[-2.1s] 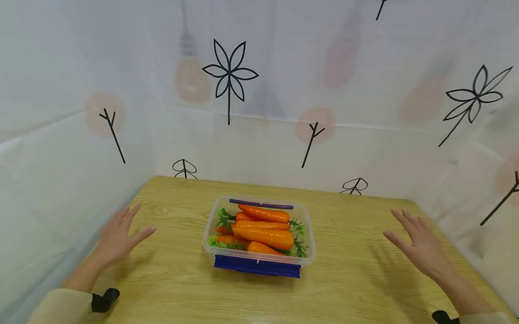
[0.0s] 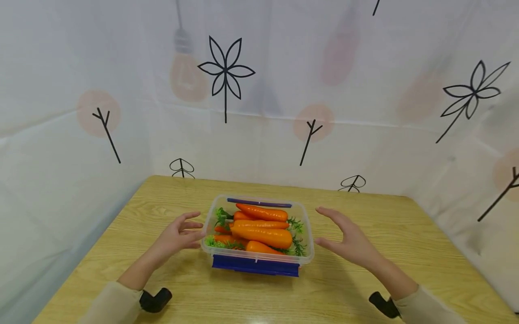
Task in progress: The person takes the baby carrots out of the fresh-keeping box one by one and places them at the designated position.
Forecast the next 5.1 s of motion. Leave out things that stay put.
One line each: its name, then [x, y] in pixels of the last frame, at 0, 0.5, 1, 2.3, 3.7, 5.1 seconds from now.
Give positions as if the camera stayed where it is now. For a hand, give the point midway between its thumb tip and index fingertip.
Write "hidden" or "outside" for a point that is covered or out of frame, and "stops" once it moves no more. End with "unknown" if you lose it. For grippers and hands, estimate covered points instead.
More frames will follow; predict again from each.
orange toy carrot with green leaves: [264, 235] [264, 235] [264, 235] [264, 235] [278, 219] [331, 219]
right hand: [325, 225] [309, 233] [295, 238] [283, 238] [300, 228] [345, 229]

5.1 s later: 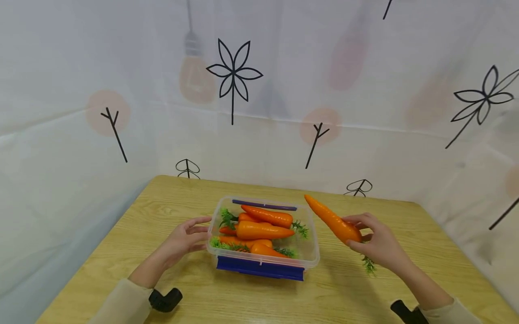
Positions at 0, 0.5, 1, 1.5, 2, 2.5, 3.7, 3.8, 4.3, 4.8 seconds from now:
orange toy carrot with green leaves: [337, 223] [348, 223] [349, 226] [342, 231] [337, 231] [335, 231] [344, 231] stops
right hand: [351, 233] [362, 232] [362, 234] [354, 237] [349, 237] [350, 231] [341, 210] [338, 209] [323, 205] [302, 208]

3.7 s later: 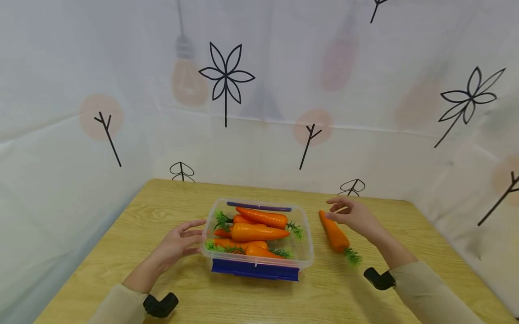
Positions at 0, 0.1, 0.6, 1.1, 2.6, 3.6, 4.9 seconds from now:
orange toy carrot with green leaves: [255, 232] [255, 232] [255, 232] [255, 232] [254, 232] [257, 228] [285, 213]
right hand: [334, 210] [331, 209] [316, 205] [296, 209] [261, 232] [265, 224] [295, 213]

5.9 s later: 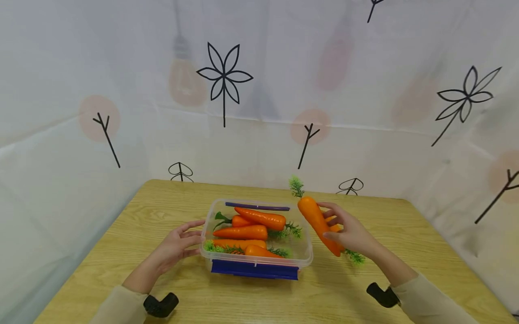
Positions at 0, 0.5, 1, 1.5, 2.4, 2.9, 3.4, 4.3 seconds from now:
orange toy carrot with green leaves: [317, 223] [334, 226] [351, 227] [357, 225] [351, 228] stops
right hand: [327, 220] [346, 223] [362, 224] [367, 222] [359, 227] [357, 230] [362, 222] [348, 207]

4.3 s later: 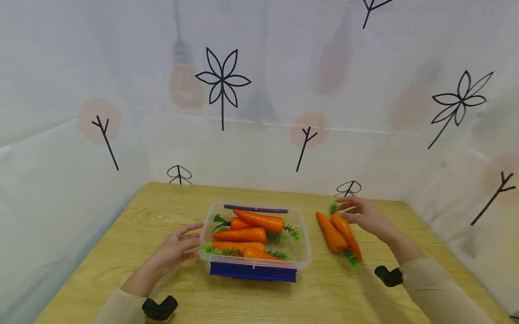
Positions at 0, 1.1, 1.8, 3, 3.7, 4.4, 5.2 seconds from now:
red-orange toy carrot with green leaves: [262, 221] [262, 221] [262, 221] [261, 222] [259, 224] [257, 214] [269, 211]
right hand: [345, 209] [309, 204] [284, 200] [268, 223] [266, 226] [267, 217] [277, 215]

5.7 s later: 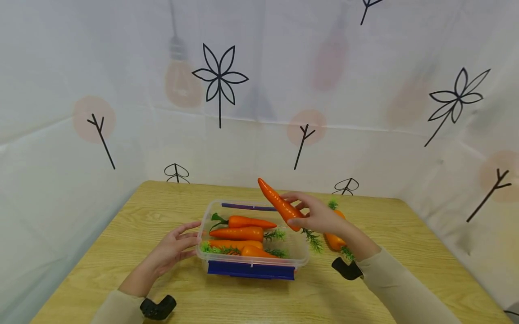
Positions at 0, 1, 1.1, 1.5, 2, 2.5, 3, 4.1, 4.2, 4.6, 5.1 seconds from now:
red-orange toy carrot with green leaves: [283, 206] [317, 210] [320, 211] [332, 214] [346, 220] [357, 225] [362, 231] [360, 238] stops
right hand: [291, 210] [325, 216] [328, 217] [340, 220] [353, 224] [364, 228] [368, 234] [371, 235] [372, 233] [371, 220] [356, 212]

